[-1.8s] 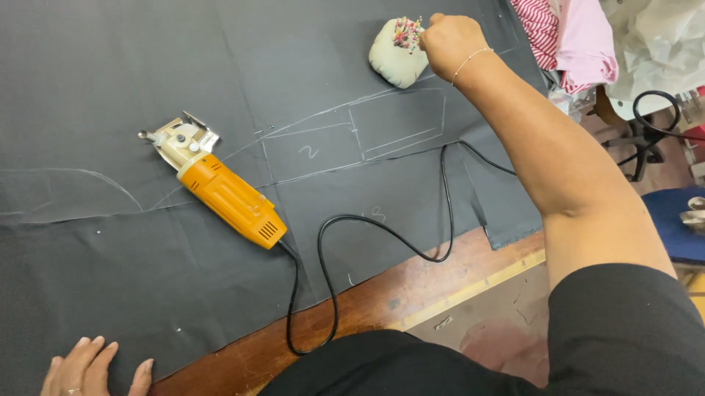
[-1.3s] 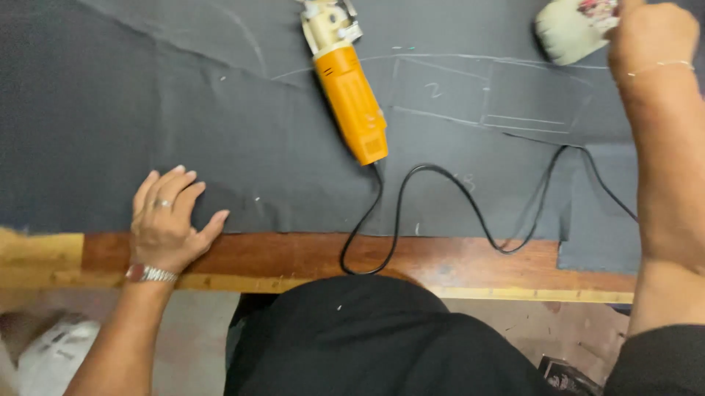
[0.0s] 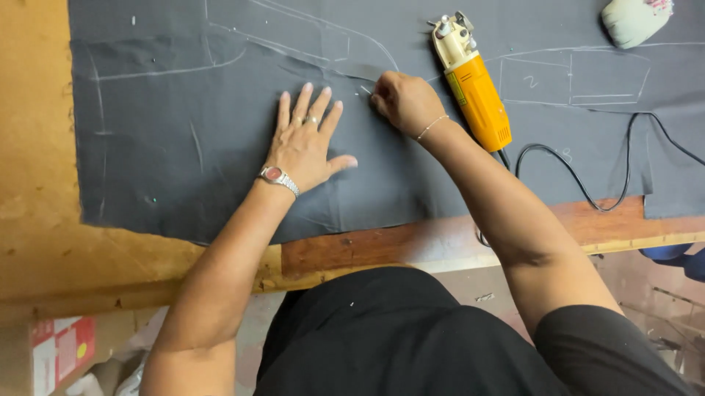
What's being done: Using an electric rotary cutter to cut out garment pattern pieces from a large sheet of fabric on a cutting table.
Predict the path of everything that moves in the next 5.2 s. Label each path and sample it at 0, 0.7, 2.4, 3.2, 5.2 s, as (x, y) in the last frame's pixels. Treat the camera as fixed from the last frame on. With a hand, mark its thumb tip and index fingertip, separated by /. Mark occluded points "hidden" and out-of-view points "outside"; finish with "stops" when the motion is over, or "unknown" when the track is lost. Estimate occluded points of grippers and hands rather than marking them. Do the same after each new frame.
cut dark gray fabric piece: (297, 154) (297, 154) (297, 154) (297, 154) (293, 135)
left hand: (356, 162)/(338, 105) (349, 175)/(340, 113) (348, 166)/(324, 117) (337, 165)/(323, 120) (436, 160)/(432, 162)
right hand: (375, 101)/(382, 93) (394, 98)/(394, 89) unknown

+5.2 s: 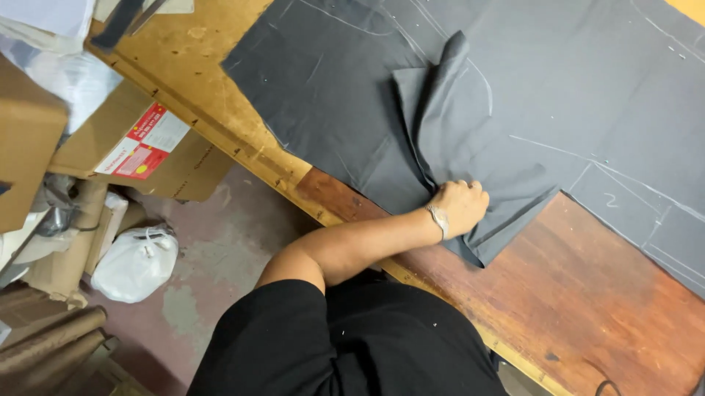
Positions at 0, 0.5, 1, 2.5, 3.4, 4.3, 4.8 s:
yellow electric rotary cutter: hidden hidden outside (477, 145) (514, 122) (505, 86) (497, 79)
cut dark gray fabric piece: (380, 126) (374, 122) (391, 149) (351, 126) (345, 122) (342, 133) (342, 133)
left hand: (478, 204)/(474, 203) (495, 231)/(474, 220) (500, 303)/(484, 301) (370, 172)/(375, 145) (401, 161)/(399, 121) (360, 119)/(366, 67) (357, 116)/(364, 66)

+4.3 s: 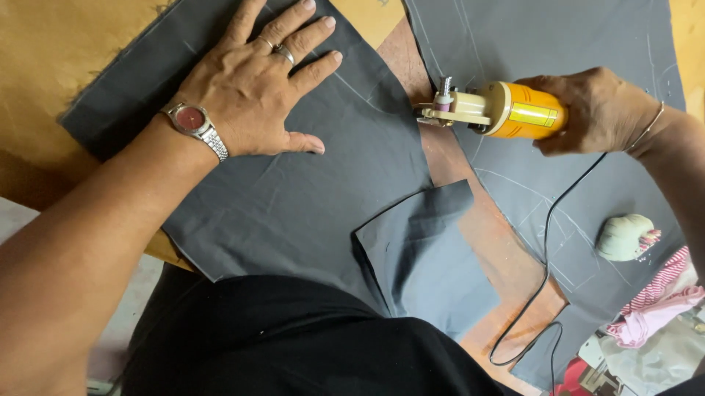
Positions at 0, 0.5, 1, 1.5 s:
yellow electric rotary cutter: (504, 110) (499, 99) (493, 101) (491, 101)
right hand: (543, 147)/(514, 91) (543, 126)/(504, 75) (541, 124)/(500, 76) (540, 123)/(497, 77)

